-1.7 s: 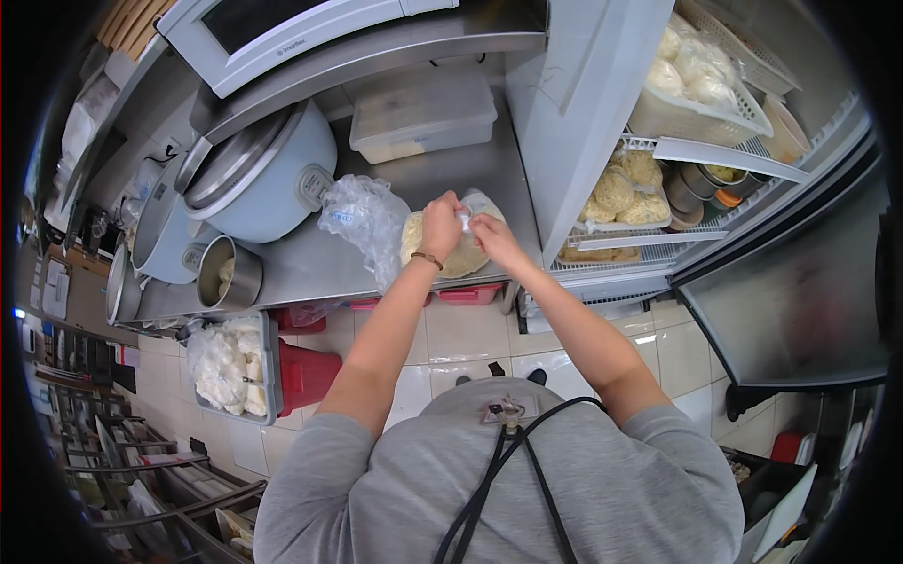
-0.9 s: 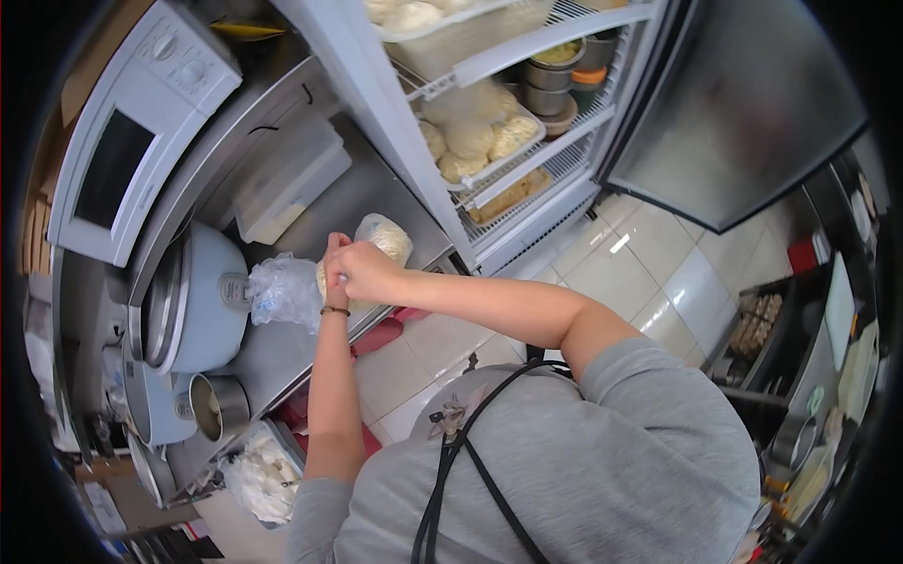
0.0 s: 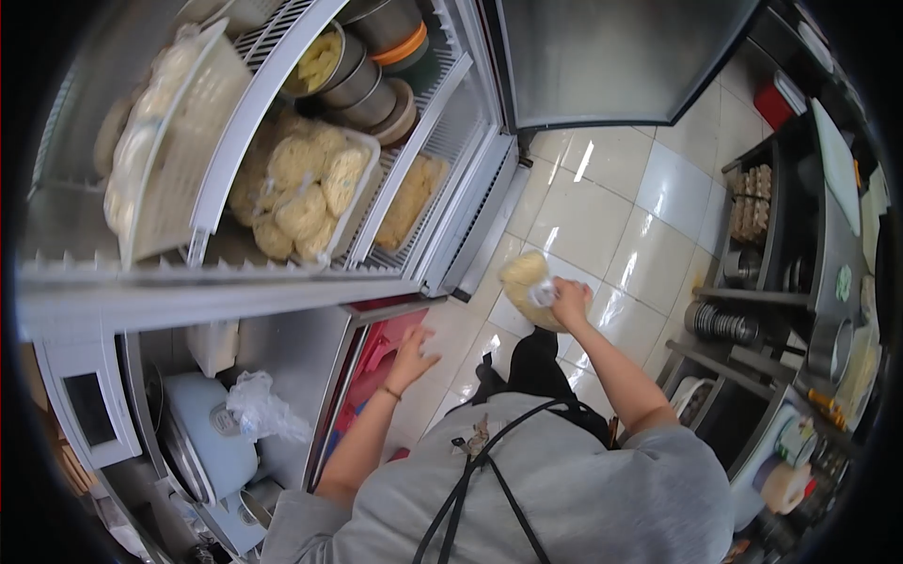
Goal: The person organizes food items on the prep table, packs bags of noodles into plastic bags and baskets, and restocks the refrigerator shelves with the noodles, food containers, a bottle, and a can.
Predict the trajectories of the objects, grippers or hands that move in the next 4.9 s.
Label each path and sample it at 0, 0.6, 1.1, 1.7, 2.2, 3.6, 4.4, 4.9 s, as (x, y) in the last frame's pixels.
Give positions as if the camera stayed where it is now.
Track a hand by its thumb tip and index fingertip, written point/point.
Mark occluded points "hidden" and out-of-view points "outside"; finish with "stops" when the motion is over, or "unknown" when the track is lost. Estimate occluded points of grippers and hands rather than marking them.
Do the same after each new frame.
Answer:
clear bag of yellow noodles: (531, 289) (452, 116) hidden hidden hidden hidden hidden hidden
crumpled empty clear plastic bag: (262, 409) (262, 409) (262, 409) (262, 409) (261, 317) (626, 311) (502, 272) hidden
steel pot of pickled vegetables: (261, 501) (261, 501) (261, 501) (261, 501) (262, 501) (264, 340) (275, 354) (275, 354)
left hand: (437, 358)/(432, 333) (416, 386)/(406, 381) (391, 420)/(357, 429) (278, 439)/(230, 447) (264, 522)/(275, 522) (301, 366)/(308, 368) (481, 248)/(496, 256) (386, 243)/(385, 243)
right hand: (553, 300)/(549, 287) (459, 113)/(458, 93) (545, 262)/(538, 251) (267, 430)/(219, 415) (269, 332)/(257, 321) (630, 302)/(634, 292) (512, 261)/(508, 252) (622, 326)/(628, 322)

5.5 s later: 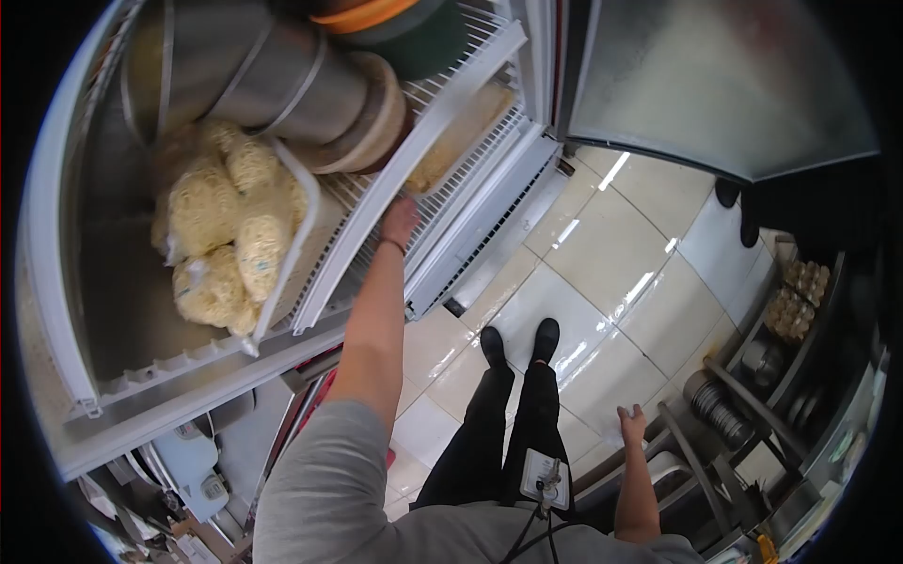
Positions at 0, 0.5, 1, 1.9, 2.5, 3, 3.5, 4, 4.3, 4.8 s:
crumpled empty clear plastic bag: hidden hidden (597, 386) (629, 419) (499, 365) (597, 316) (616, 301) (635, 284) (647, 273) (582, 340)
steel pot of pickled vegetables: (230, 410) (230, 410) (232, 425) (439, 371) (513, 352) (609, 311) (662, 252) (702, 240) (636, 246) (415, 251)
left hand: (403, 199)/(408, 196) (295, 443)/(304, 433) (241, 465)/(236, 466) (393, 396)/(384, 401) (465, 351)/(452, 352) (610, 278)/(605, 275) (707, 253)/(702, 243) (742, 249)/(739, 242) (597, 221)/(602, 211) (384, 285)/(376, 290)
right hand: (626, 410)/(632, 406) (633, 358)/(641, 366) (574, 349)/(598, 331) (637, 383)/(636, 374) (468, 329)/(487, 291) (566, 282)/(570, 268) (631, 240)/(626, 218) (656, 211)/(660, 190) (619, 230)/(627, 204) (629, 294)/(622, 289)

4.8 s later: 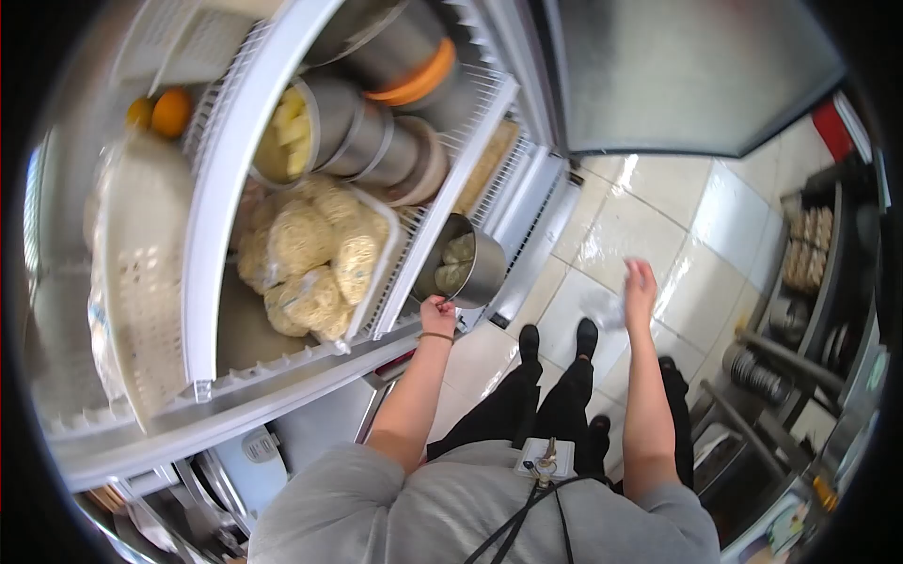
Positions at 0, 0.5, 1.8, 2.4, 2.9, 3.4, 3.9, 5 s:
crumpled empty clear plastic bag: (604, 310) (607, 323) (648, 438) (680, 540) hidden hidden hidden hidden
steel pot of pickled vegetables: (461, 264) hidden hidden hidden (419, 270) stops
plastic sauce jug with red cap: outside outside outside outside outside outside outside (748, 480)
left hand: (439, 294)/(434, 299) (457, 284)/(466, 286) (562, 354)/(560, 344) (563, 386)/(555, 380) (554, 426)/(540, 421) (593, 424)/(583, 415) (718, 484)/(720, 470) (487, 348)/(483, 356)
right hand: (633, 264)/(628, 262) (646, 293)/(634, 299) (653, 492)/(650, 493) outside unknown

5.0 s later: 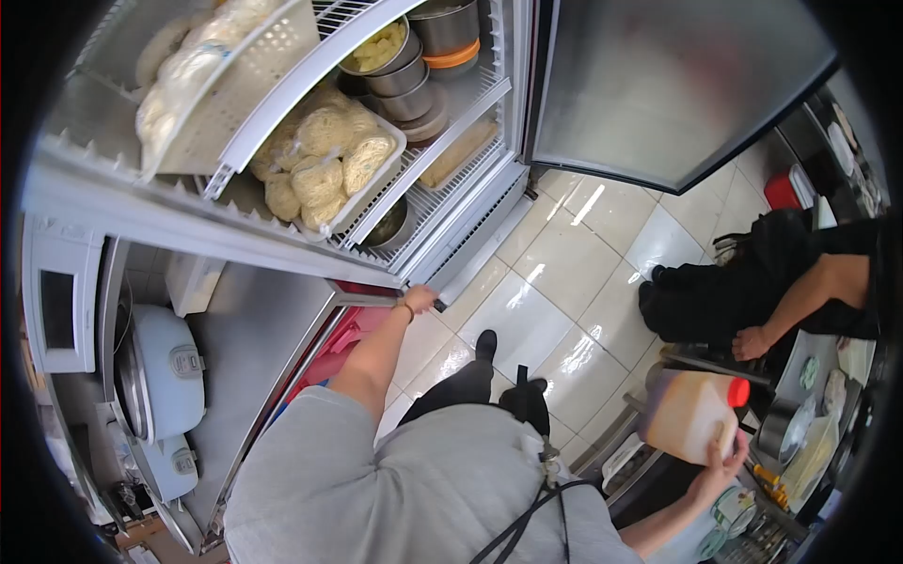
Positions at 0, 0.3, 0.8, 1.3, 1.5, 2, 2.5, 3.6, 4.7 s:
clear rectangular container of yellow food: (459, 152) (459, 152) (459, 150) (464, 156) (459, 169) (397, 221) (397, 219) (389, 237) (389, 237)
plastic sauce jug with red cap: (691, 415) (623, 333) (603, 325) (599, 312) (596, 308) (556, 230) (477, 138) (482, 128) (482, 128)
left hand: (438, 293)/(433, 302) (437, 213)/(438, 222) (421, 179)/(417, 180) (451, 199)/(450, 196) (442, 222)/(443, 215) (401, 250)/(397, 244) (395, 238)/(398, 237) (435, 285)/(434, 287) unknown
right hand: (715, 444)/(737, 430) (640, 349)/(647, 336) (614, 342)/(619, 336) (611, 331)/(615, 322) (610, 324)/(613, 316) (567, 243)/(569, 234) (477, 121)/(481, 115) (716, 465)/(708, 467) unknown

